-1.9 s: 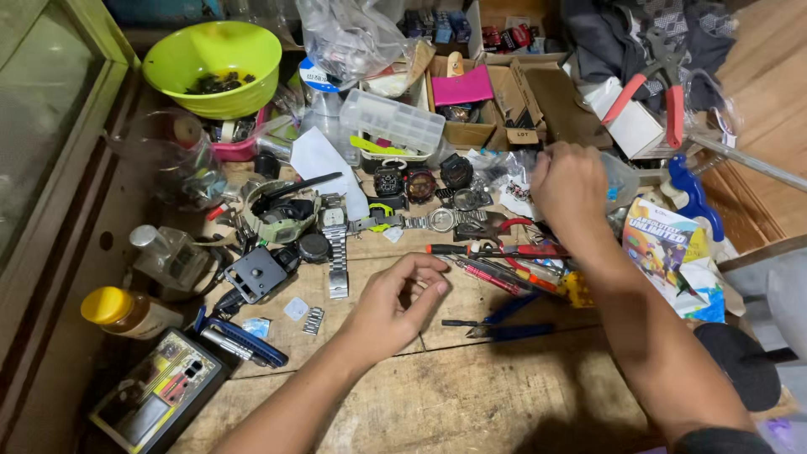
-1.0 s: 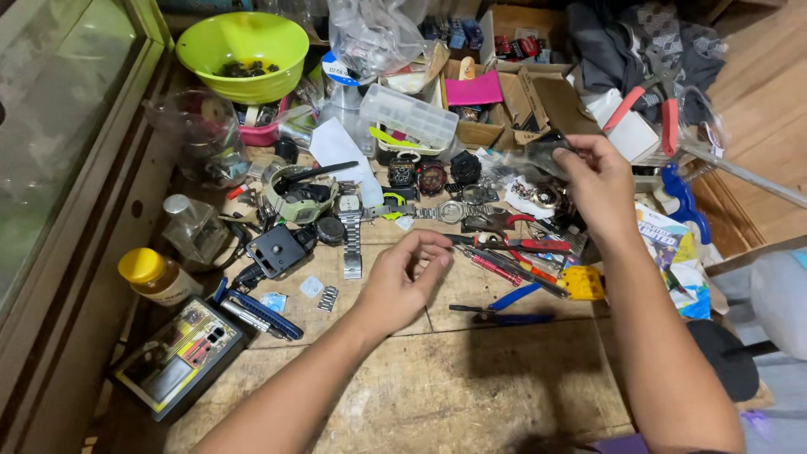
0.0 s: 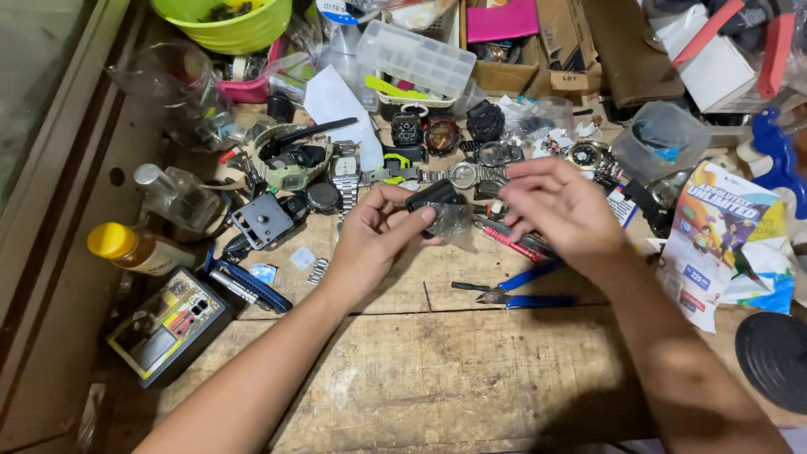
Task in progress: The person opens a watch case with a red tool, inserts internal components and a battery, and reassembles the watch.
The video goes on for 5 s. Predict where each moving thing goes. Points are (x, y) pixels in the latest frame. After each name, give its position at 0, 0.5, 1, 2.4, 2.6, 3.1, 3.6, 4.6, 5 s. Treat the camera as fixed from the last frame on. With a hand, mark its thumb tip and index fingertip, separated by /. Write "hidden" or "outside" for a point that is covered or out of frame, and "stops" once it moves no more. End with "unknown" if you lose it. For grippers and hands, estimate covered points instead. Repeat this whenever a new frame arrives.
black square clock movement case: (432, 198) (430, 210) (406, 211) (421, 203) (416, 215) (425, 228) (430, 229) (418, 217) (458, 228)
red-handled blade tool: (560, 218) (560, 218) hidden (578, 217) (570, 217) (465, 236) (452, 242) (494, 238) (506, 239)
smoky transparent movement cover: (432, 198) (432, 211) (408, 212) hidden hidden hidden hidden hidden hidden
left hand: (427, 216)/(421, 207) (419, 212)/(424, 188) (400, 199)/(415, 186) (420, 219)/(435, 191) (439, 238)/(440, 194) (435, 237)/(446, 196) (438, 238)/(450, 206) (436, 230)/(444, 191) (449, 239)/(458, 182)
right hand: (512, 199)/(510, 172) (611, 142)/(675, 93) (513, 229)/(512, 230) (567, 222)/(565, 211) (566, 219)/(573, 219) (468, 251)/(455, 229) (461, 256)/(457, 238) (463, 242)/(457, 232) (463, 243)/(461, 217)

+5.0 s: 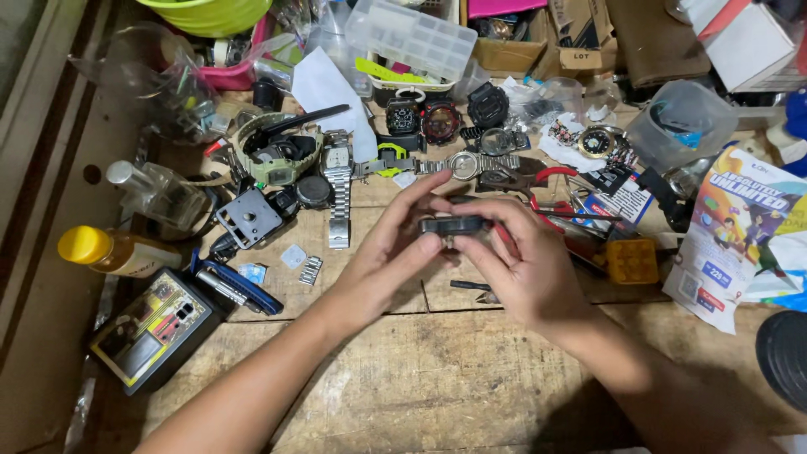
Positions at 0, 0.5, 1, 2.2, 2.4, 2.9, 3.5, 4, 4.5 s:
black square clock movement case: (451, 226) (438, 226) (432, 224) (438, 235) (430, 244) (427, 240) (434, 242) (428, 227) (429, 227)
red-handled blade tool: (504, 238) (498, 244) (487, 242) (496, 250) (497, 251) (502, 255) (491, 226) (469, 241) (469, 243)
smoky transparent movement cover: hidden (443, 224) (436, 223) (441, 233) (433, 240) (431, 241) (429, 242) hidden hidden
left hand: (439, 242)/(451, 175) (439, 245)/(461, 204) (438, 246)/(456, 194) (452, 262)/(466, 206) (458, 280)/(463, 218) (464, 272)/(441, 206) (433, 228)/(459, 215) (423, 218)/(452, 197) (426, 220)/(456, 199)
right hand: (459, 241)/(456, 213) (470, 244)/(467, 185) (480, 243)/(475, 240) (470, 249)/(479, 255) (472, 255)/(487, 249) (458, 261)/(455, 230) (465, 239)/(463, 196) (466, 249)/(462, 241) (465, 249)/(461, 243)

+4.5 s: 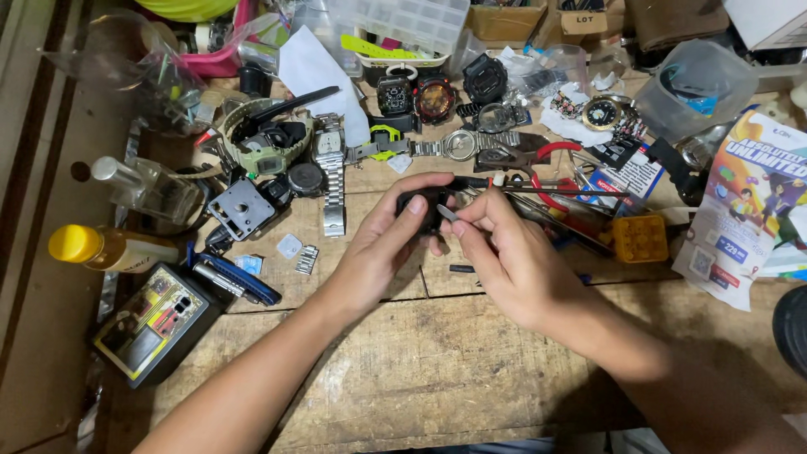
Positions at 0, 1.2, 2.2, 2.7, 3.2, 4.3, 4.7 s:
black square clock movement case: (422, 209) (416, 221) (419, 229) (419, 234) (425, 228) (417, 209) (429, 212)
red-handled blade tool: (467, 224) (480, 233) (485, 233) (482, 232) (470, 225) (492, 228) (471, 222)
smoky transparent movement cover: hidden (415, 225) (416, 230) (415, 235) (422, 229) (461, 245) hidden
copper coil assembly: hidden hidden hidden hidden (425, 203) (409, 192) (420, 199)
left hand: (418, 202)/(450, 178) (401, 201)/(443, 194) (410, 203)/(454, 200) (410, 202)/(460, 211) (401, 189)/(452, 189) (401, 206)/(435, 169) (411, 219)/(438, 171)
right hand: (462, 231)/(458, 224) (463, 235)/(459, 236) (463, 233)/(461, 223) (468, 236)/(470, 229) (436, 245)/(439, 211) (482, 248)/(475, 237) (431, 231)/(444, 206)

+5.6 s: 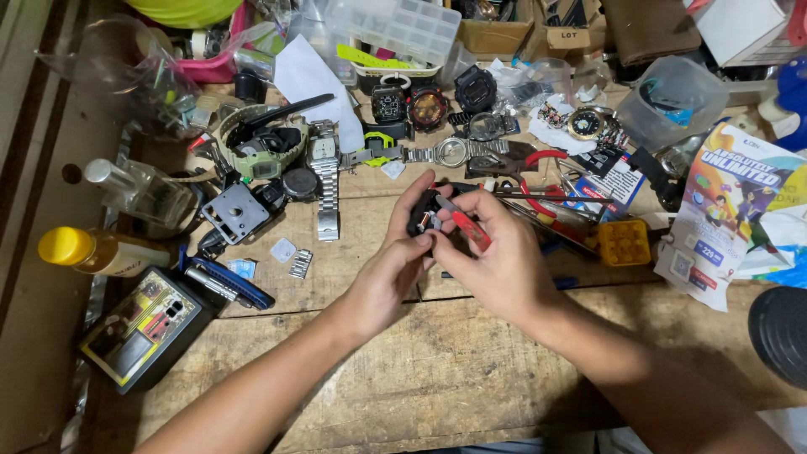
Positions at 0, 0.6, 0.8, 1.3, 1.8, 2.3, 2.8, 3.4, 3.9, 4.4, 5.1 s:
black square clock movement case: (427, 213) (423, 220) (424, 219) (420, 222) (395, 207) (421, 223) (405, 214) (424, 227) (414, 220) (426, 224) (424, 225)
red-handled blade tool: (468, 224) (466, 223) (466, 220) (468, 217) (474, 235) (461, 227) (486, 222) (468, 226) (492, 224) (467, 229) (470, 230)
copper coil assembly: (415, 211) (415, 215) (415, 215) (412, 214) (383, 199) (411, 215) (392, 206) (419, 222) (404, 213) (420, 218) (424, 216)
white plastic gear: (424, 227) (425, 231) (426, 232) (421, 233) (395, 217) (420, 232) (461, 232) (456, 241) (452, 248) stops
left hand: (424, 242)/(433, 174) (407, 226)/(431, 175) (406, 226)/(432, 176) (404, 227)/(430, 179) (380, 211)/(399, 163) (399, 228)/(419, 175) (388, 220)/(409, 168) (416, 241)/(433, 178) (401, 229)/(422, 173) (409, 239)/(427, 177) (411, 237)/(428, 178)
right hand: (433, 238)/(443, 219) (442, 229)/(438, 219) (439, 227)/(435, 220) (445, 239)/(443, 226) (459, 245)/(453, 238) (423, 247)/(426, 221) (473, 247)/(474, 227) (439, 233)/(440, 223) (478, 237)/(480, 239) (434, 244)/(441, 221) (436, 240)/(443, 217)

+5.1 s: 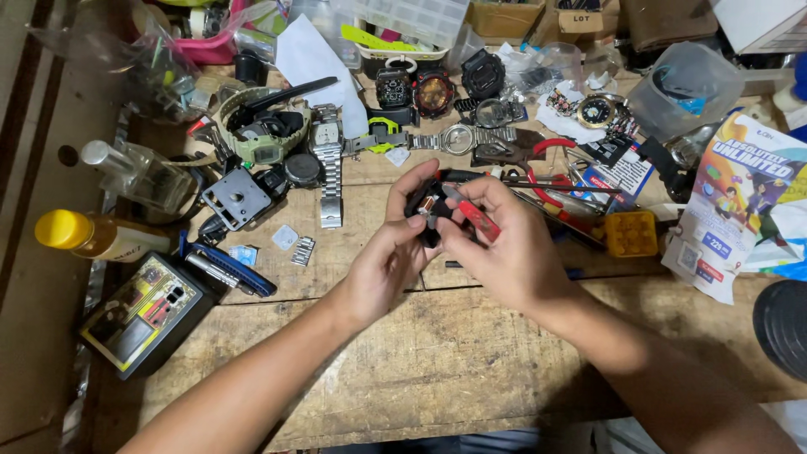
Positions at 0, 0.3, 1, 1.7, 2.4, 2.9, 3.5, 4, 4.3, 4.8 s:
black square clock movement case: (430, 212) (423, 206) (421, 204) (413, 197) (406, 191) (413, 203) (376, 184) (384, 173) (385, 174) (350, 160)
red-handled blade tool: (477, 218) (496, 203) (504, 195) (503, 201) (506, 195) (491, 210) (500, 203) (490, 206) (490, 207) (450, 218)
copper coil assembly: (430, 203) (455, 185) (466, 196) (460, 205) stops
white plastic gear wheel with shaft: hidden (421, 210) (419, 206) hidden hidden hidden (400, 216) stops
left hand: (417, 224)/(434, 164) (402, 210)/(425, 158) (420, 214)/(425, 156) (401, 235)/(439, 176) (410, 225)/(423, 153) (407, 229)/(425, 149) (354, 182)/(350, 162) (360, 182)/(384, 149) (363, 187)/(386, 148) (333, 172)/(347, 133)
right hand: (442, 227)/(449, 205) (466, 211)/(464, 197) (483, 214)/(489, 200) (472, 205)/(469, 194) (476, 199)/(470, 191) (453, 209)/(452, 194) (469, 215)/(470, 199) (468, 218)/(477, 216) (468, 222)/(473, 211) (424, 222)/(415, 206)

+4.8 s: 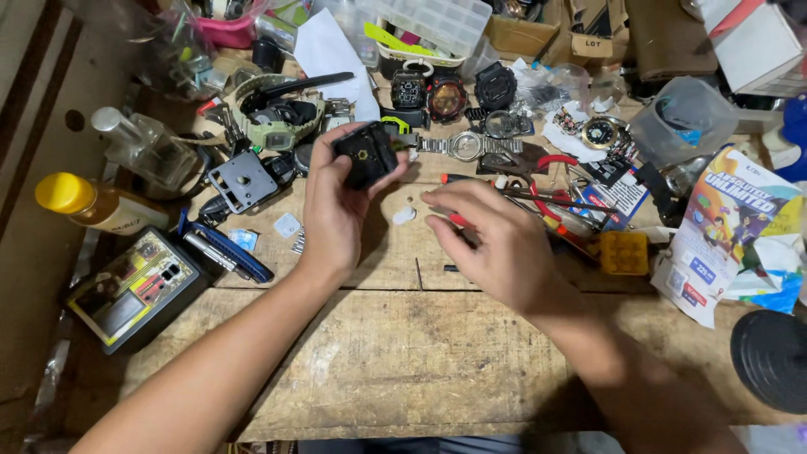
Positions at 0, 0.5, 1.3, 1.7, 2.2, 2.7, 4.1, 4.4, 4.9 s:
black square clock movement case: (366, 155) (384, 165) (415, 188) (415, 192) (416, 196) (426, 211) (442, 202) (439, 200) (364, 155)
red-handled blade tool: (459, 221) (485, 218) (488, 210) (490, 204) (505, 193) (511, 189) (490, 250) (513, 242) (450, 238)
white plastic gear wheel with shaft: (403, 216) (444, 217) (445, 210) (445, 205) (442, 205) hidden (443, 203) (439, 202) (363, 157)
left hand: (348, 166)/(365, 128) (365, 171)/(388, 135) (441, 229)/(426, 155) (443, 222)/(427, 156) (440, 219)/(432, 156) (447, 231)/(444, 173) (423, 207)/(447, 167) (438, 211)/(452, 169) (366, 157)/(367, 121)
right hand: (433, 222)/(426, 206) (454, 219)/(453, 214) (457, 220)/(450, 208) (460, 213)/(456, 201) (478, 205)/(475, 194) (485, 198)/(477, 182) (453, 215)/(446, 211) (477, 208)/(463, 195) (436, 239)/(424, 228)

